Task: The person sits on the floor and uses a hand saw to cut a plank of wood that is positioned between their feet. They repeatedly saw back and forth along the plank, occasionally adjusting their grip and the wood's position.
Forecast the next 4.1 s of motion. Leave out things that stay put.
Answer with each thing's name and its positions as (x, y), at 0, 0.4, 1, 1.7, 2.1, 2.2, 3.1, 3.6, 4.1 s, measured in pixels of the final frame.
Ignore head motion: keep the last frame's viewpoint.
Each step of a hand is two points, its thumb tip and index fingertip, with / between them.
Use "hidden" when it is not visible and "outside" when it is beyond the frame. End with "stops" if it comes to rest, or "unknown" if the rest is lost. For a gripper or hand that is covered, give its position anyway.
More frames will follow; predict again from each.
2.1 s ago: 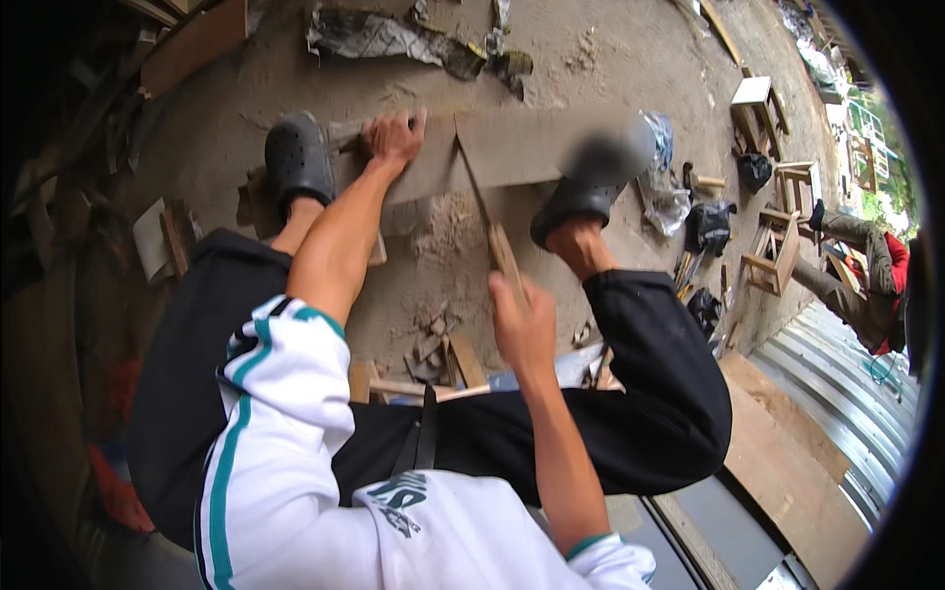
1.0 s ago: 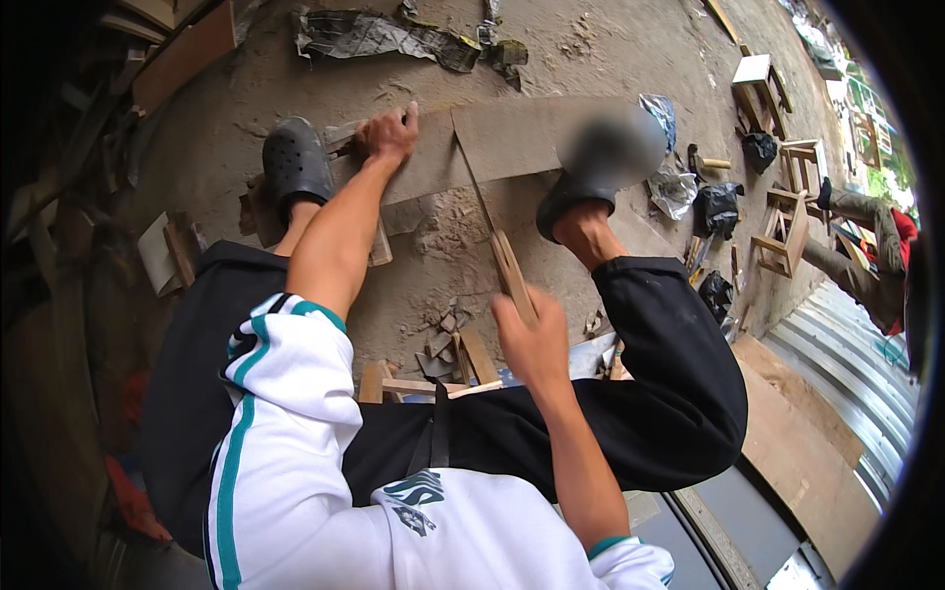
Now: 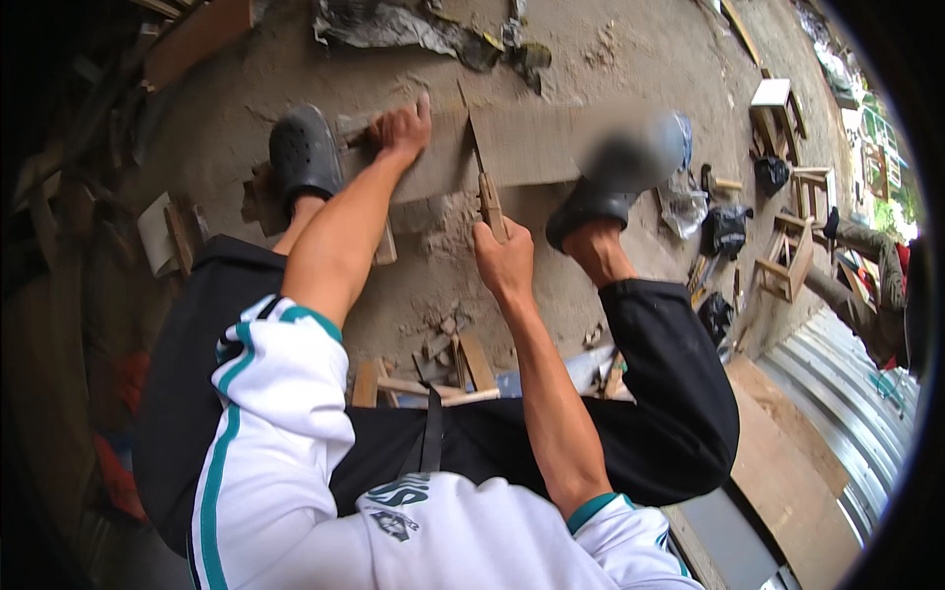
hand saw with wooden handle: (483, 173) (483, 187) (487, 190) (491, 221) (488, 188) (486, 185) (496, 267) (486, 190) (485, 193)
right hand: (487, 240)/(490, 255) (493, 260)/(495, 271) (493, 255)/(494, 271) (493, 280)/(496, 295) (493, 272)/(493, 287) (491, 259)/(492, 274) (499, 328)/(498, 339) (489, 262)/(488, 273) (489, 278)/(492, 291)

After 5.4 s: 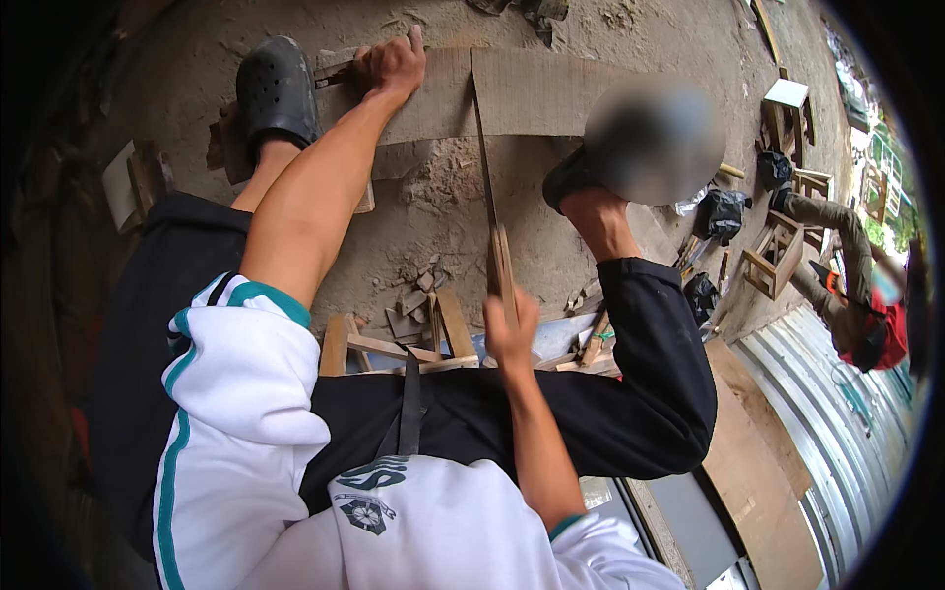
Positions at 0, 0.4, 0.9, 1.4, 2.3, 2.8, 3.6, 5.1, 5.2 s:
hand saw with wooden handle: (493, 221) (482, 209) (494, 145) (504, 175) (517, 192) (502, 124) (497, 115) (499, 203) (505, 225)
left hand: (420, 34)/(408, 54) (418, 33)/(406, 53) (424, 31)/(410, 51) (449, 55)/(412, 38) (438, 28)/(412, 48) (445, 23)/(418, 41) (439, 29)/(413, 56) (428, 26)/(404, 48) (431, 25)/(407, 47)
right hand: (489, 279)/(491, 290) (481, 282)/(481, 287) (490, 220)/(489, 236) (488, 248)/(497, 265) (509, 260)/(513, 285) (494, 193)/(493, 209) (491, 189)/(492, 202) (496, 266)/(499, 279) (496, 264)/(499, 277)

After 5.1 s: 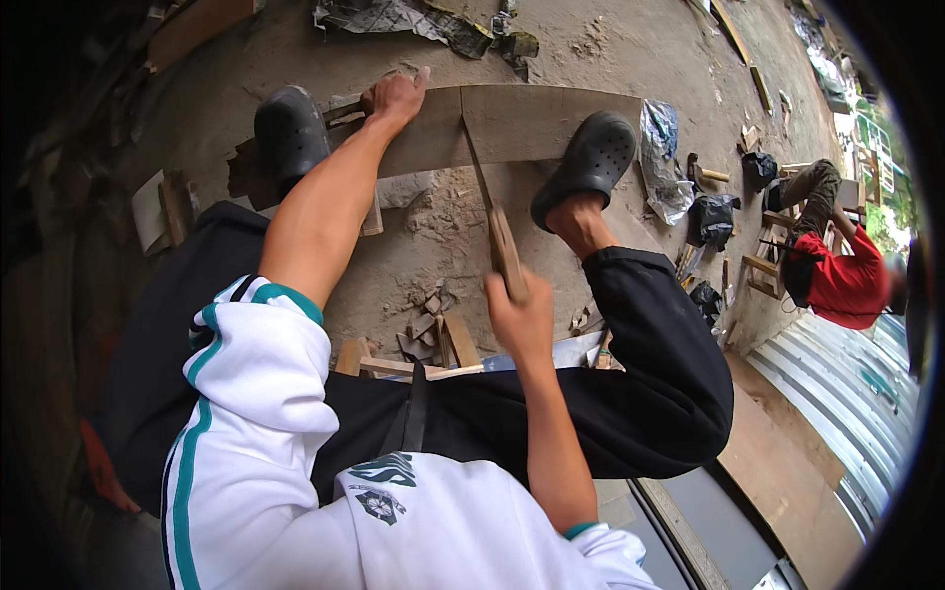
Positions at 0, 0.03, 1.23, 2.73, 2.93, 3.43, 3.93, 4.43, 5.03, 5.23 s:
hand saw with wooden handle: (492, 206) (498, 226) (492, 205) (488, 152) (485, 213) (485, 183) (484, 159) (496, 245) (485, 180) (489, 208)
right hand: (491, 261)/(497, 276) (492, 260)/(497, 274) (498, 252)/(495, 283) (501, 204)/(493, 237) (497, 245)/(487, 277) (490, 237)/(480, 260) (498, 222)/(487, 250) (502, 276)/(494, 306) (500, 231)/(490, 261) (499, 251)/(489, 280)

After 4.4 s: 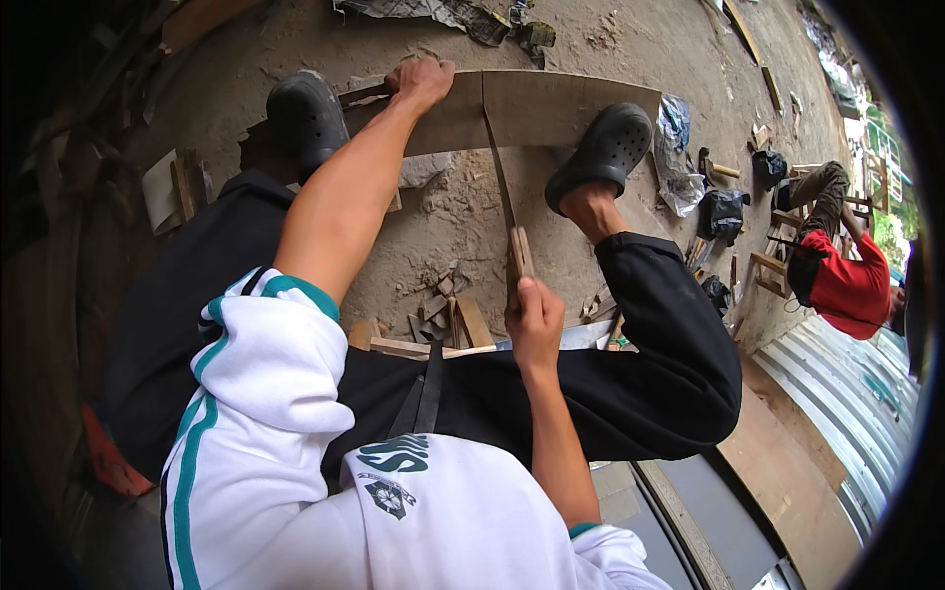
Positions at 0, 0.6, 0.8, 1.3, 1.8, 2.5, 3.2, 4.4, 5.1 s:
hand saw with wooden handle: (512, 223) (503, 160) (506, 186) (501, 140) (506, 232) (521, 223) (516, 208) (510, 147) (505, 166)
right hand: (519, 253)/(510, 283) (516, 210)/(506, 240) (516, 229)/(505, 258) (514, 195)/(504, 226) (513, 264)/(505, 291) (500, 302)/(511, 300) (512, 249)/(515, 261) (509, 208)/(510, 217) (503, 233)/(505, 240)

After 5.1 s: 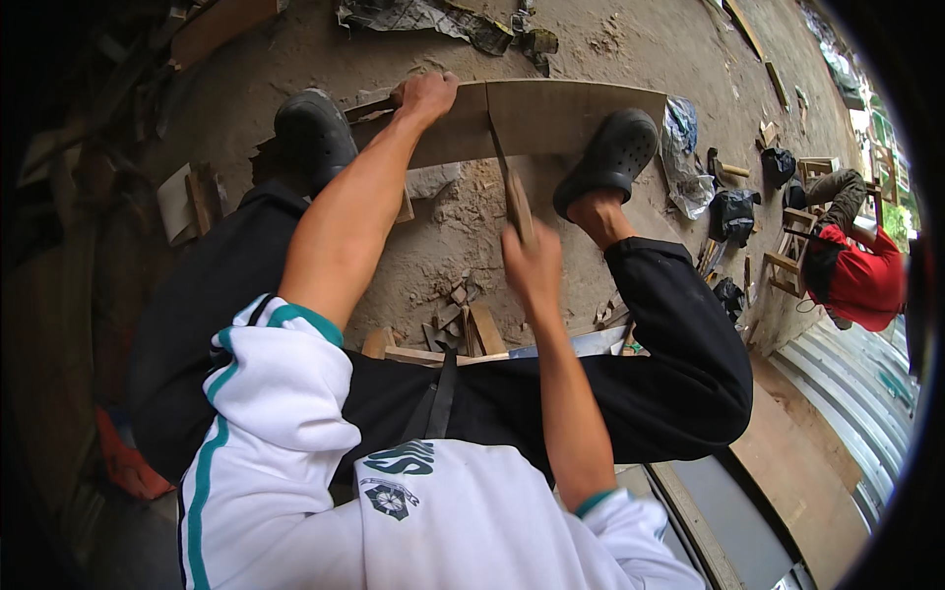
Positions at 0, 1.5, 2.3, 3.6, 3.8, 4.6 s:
hand saw with wooden handle: (508, 174) (508, 148) (508, 149) (515, 225) (504, 177) (515, 239)
right hand: (508, 240)/(511, 246) (512, 220)/(514, 226) (508, 223)/(513, 230) (508, 267)/(515, 279) (504, 246)/(510, 257) (510, 287)/(514, 287)

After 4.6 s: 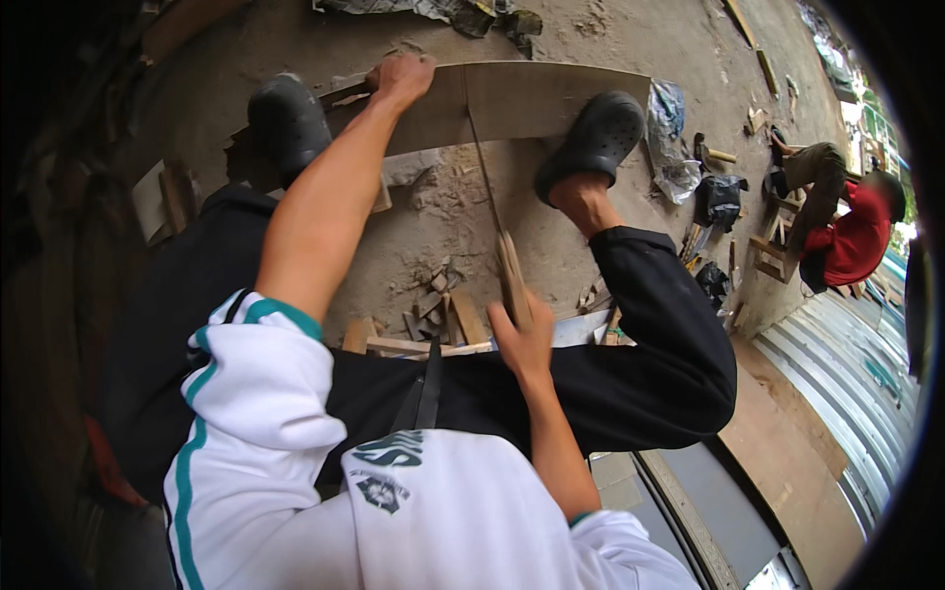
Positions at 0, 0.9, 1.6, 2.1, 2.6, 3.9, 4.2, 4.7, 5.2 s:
hand saw with wooden handle: (499, 230) (491, 140) (492, 186) (487, 142) (499, 228) (487, 150) (507, 184) (491, 173) (503, 227)
right hand: (493, 281)/(498, 280) (490, 213)/(497, 221) (488, 248)/(496, 258) (485, 225)/(493, 233) (491, 271)/(497, 273) (479, 216)/(483, 217) (501, 269)/(500, 260) (487, 246)/(494, 253) (496, 269)/(503, 273)

